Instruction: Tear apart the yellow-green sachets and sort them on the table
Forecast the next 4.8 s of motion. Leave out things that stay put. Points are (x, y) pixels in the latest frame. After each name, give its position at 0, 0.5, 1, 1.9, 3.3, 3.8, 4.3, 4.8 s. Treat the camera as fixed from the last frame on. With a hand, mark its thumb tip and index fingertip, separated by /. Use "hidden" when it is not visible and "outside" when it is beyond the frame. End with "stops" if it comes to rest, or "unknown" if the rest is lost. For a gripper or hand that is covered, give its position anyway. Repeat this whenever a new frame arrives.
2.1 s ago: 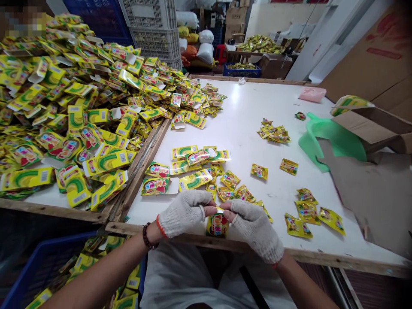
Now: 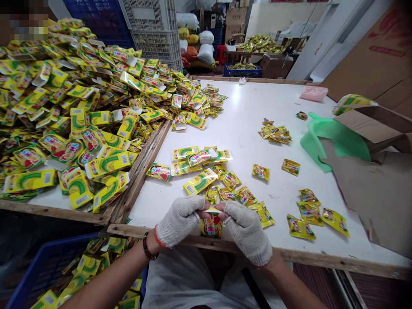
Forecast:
yellow-green sachet: (211, 224) (210, 224) (179, 239) hidden hidden hidden hidden hidden
yellow-green sachet: (200, 182) (200, 182) (205, 179) (222, 221) (212, 215) hidden hidden hidden
yellow-green sachet: (159, 172) (159, 172) (159, 172) (159, 172) (159, 172) (188, 190) (228, 222) (230, 227)
left hand: (208, 212)/(204, 216) (206, 215)/(208, 218) (208, 182)/(204, 176) (216, 214)/(218, 208) (183, 187)/(191, 176) (192, 201)/(183, 190) (224, 217)/(227, 215) (228, 214)/(226, 217)
right hand: (221, 212)/(213, 207) (224, 216)/(212, 213) (198, 227)/(190, 222) (234, 215)/(233, 203) (226, 206)/(222, 202) (214, 214)/(212, 201) (238, 214)/(234, 209) (239, 215)/(231, 213)

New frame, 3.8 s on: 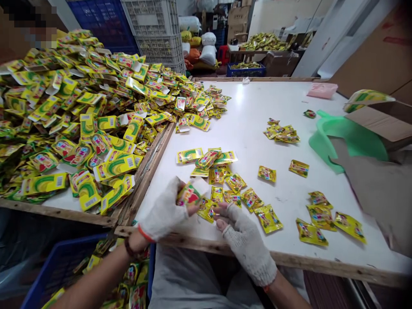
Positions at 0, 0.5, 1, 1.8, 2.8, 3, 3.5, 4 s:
yellow-green sachet: (192, 194) (233, 227) (235, 232) (225, 220) hidden hidden hidden hidden
yellow-green sachet: (200, 173) (200, 173) (200, 173) (208, 198) (230, 224) (231, 226) (231, 228) (232, 230)
left hand: (196, 205)/(187, 193) (229, 222)/(233, 220) (233, 219)/(231, 221) (214, 186)/(210, 189) (225, 219)/(219, 206) (226, 219)/(227, 212) (229, 211)/(228, 213) (228, 220)/(226, 225)
right hand: (219, 218)/(216, 205) (244, 218)/(239, 213) (245, 220)/(236, 217) (239, 213)/(234, 212) (242, 222)/(242, 205) (243, 220)/(240, 211) (242, 215)/(235, 215) (243, 219)/(235, 219)

